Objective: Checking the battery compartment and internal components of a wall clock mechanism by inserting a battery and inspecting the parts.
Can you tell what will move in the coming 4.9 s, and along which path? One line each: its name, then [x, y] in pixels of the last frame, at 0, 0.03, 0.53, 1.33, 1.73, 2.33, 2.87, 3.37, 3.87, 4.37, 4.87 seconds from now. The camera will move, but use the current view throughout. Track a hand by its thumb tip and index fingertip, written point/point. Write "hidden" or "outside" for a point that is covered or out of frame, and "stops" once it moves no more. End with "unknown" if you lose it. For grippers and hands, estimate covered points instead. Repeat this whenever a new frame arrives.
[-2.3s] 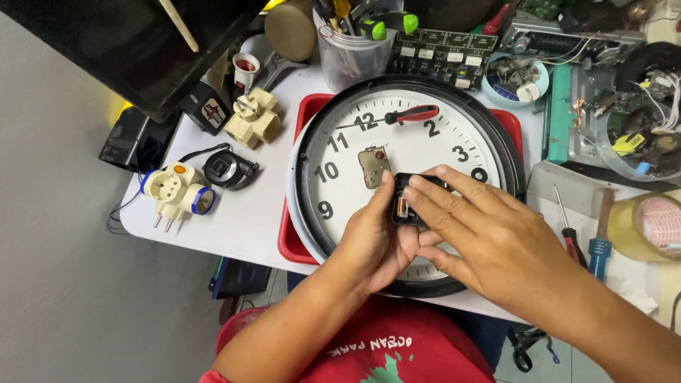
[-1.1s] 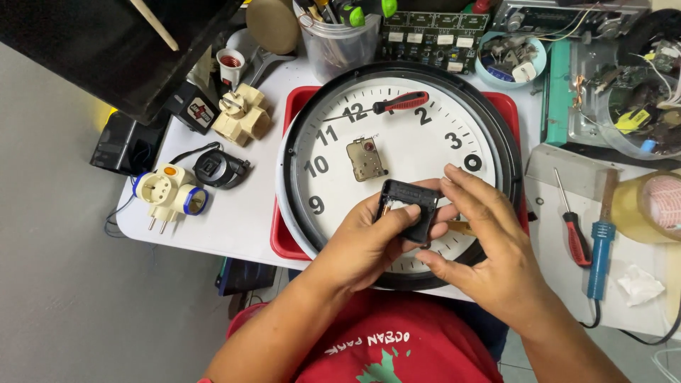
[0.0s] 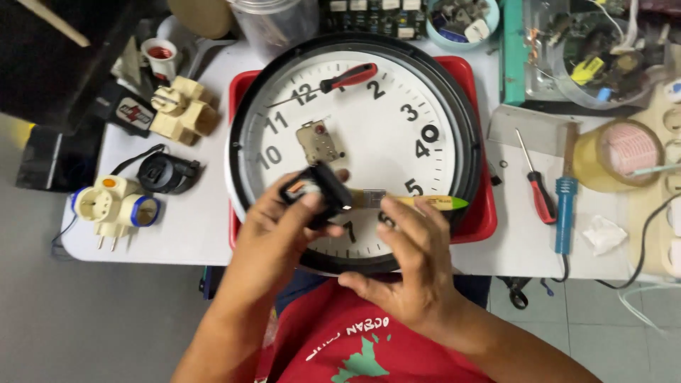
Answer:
black clock mechanism: [317, 194] [306, 189] [238, 178] [249, 187] [250, 189] [251, 185] [331, 79] [324, 77] [314, 90] [345, 82] [340, 88]
silver and black AA battery: [495, 181] [495, 181] [495, 181] [495, 181] [495, 181] [495, 181] [495, 181] [495, 181] [495, 181] [470, 139] [435, 78]
left hand: [319, 198]/[328, 176] [308, 193]/[317, 169] [231, 180]/[241, 171] [244, 186]/[256, 184] [245, 187]/[256, 189] [246, 185]/[259, 180] [336, 83]/[342, 74] [318, 78]/[332, 86] [311, 99]/[316, 103] [312, 54]/[324, 94] [317, 63]/[346, 89]
right hand: [341, 281]/[384, 232] [342, 288]/[381, 243] [474, 278]/[493, 260] [494, 244]/[504, 228] [492, 244]/[503, 227] [510, 236]/[512, 223] [596, 97]/[583, 86] [668, 76]/[649, 71] unknown

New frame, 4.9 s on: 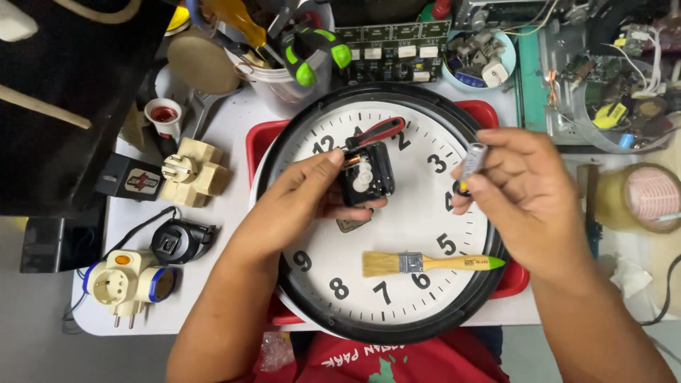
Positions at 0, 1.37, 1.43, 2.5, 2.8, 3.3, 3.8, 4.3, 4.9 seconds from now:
silver and black AA battery: [470, 168] [433, 165] [429, 166] [382, 175] [384, 177] [390, 174] stops
left hand: [343, 154]/[370, 169] [341, 159]/[376, 169] [342, 159]/[377, 165] [336, 159]/[372, 144] [338, 161]/[373, 147] [361, 198]/[342, 132] [368, 218]/[354, 150] stops
right hand: [471, 184]/[479, 141] [442, 185]/[434, 165] [438, 180]/[430, 165] [394, 201]/[394, 165] [399, 190]/[382, 174] [394, 185]/[383, 192] [394, 185]/[387, 191] [399, 181]/[386, 185] [401, 180]/[389, 187]

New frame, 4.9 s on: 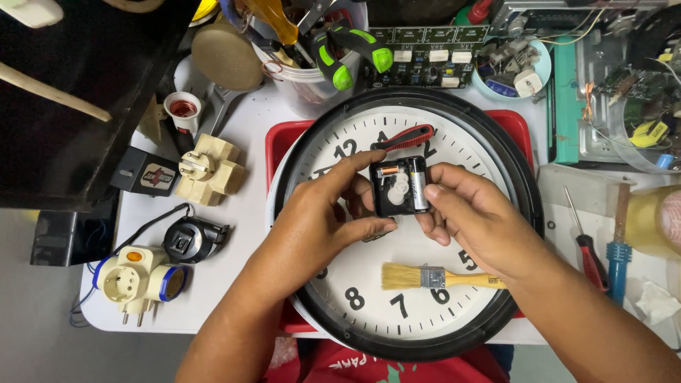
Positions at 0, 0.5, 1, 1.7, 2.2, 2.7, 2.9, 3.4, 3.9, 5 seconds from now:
left hand: [394, 230]/[387, 157] [394, 230]/[387, 156] [394, 227]/[387, 155] [392, 224]/[389, 153] [392, 225]/[389, 154] [393, 223]/[390, 154] [393, 224]/[389, 153] [393, 223]/[389, 155] [392, 224]/[389, 154] [388, 218]/[389, 152]

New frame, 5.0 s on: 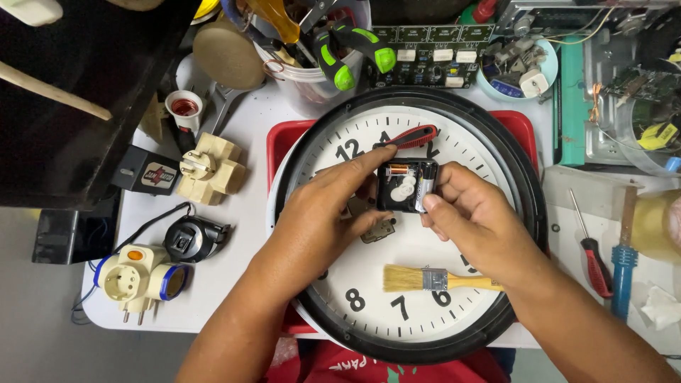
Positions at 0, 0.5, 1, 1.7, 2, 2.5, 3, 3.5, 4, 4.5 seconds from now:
right hand: [427, 200]/[421, 201] [427, 199]/[421, 201] [426, 200]/[421, 203] [426, 200]/[422, 205] [427, 199]/[420, 202] [429, 197]/[422, 175] [449, 190]/[444, 169] [513, 188]/[476, 206] [501, 192]/[462, 210] [503, 190]/[463, 211]

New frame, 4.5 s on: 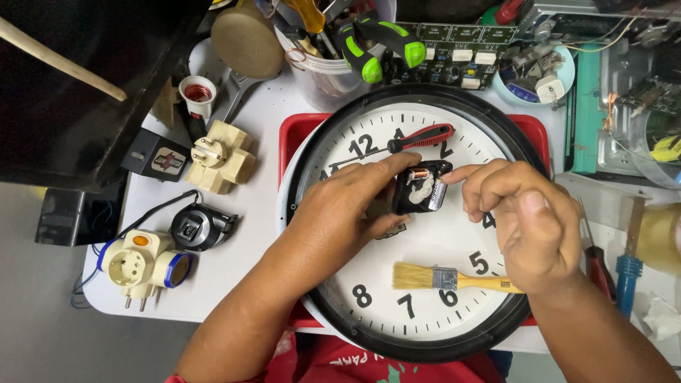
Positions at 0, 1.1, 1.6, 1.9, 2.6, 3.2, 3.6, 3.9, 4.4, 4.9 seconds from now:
right hand: [527, 193]/[482, 213] [526, 194]/[481, 213] [524, 194]/[480, 213] [524, 194]/[481, 213] [525, 194]/[481, 214] [485, 179]/[479, 170] [459, 199]/[453, 160] [448, 213]/[444, 152] [439, 214]/[438, 155] [439, 214]/[437, 155]

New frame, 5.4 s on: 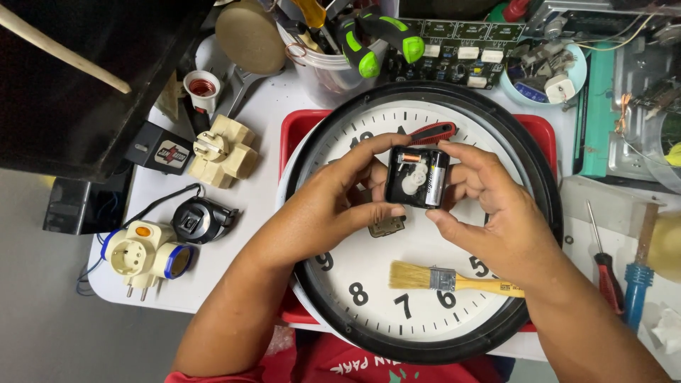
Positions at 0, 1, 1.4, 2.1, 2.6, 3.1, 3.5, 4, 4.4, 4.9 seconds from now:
black clock mechanism: [417, 177] [417, 176] [418, 176] [462, 112] [442, 122] stops
silver and black AA battery: [435, 180] [436, 179] [435, 179] [489, 116] [464, 123] stops
left hand: [401, 213]/[409, 140] [401, 214]/[409, 139] [400, 215]/[408, 140] [435, 159]/[454, 66] [420, 159]/[429, 84] [418, 159]/[426, 86] [418, 160]/[426, 86] [421, 162]/[427, 85] stops
right hand: [431, 217]/[442, 146] [432, 217]/[443, 146] [431, 217]/[442, 146] [472, 165]/[506, 62] [457, 163]/[471, 81] [454, 163]/[470, 82] [454, 163]/[469, 82] [452, 165]/[469, 82] stops

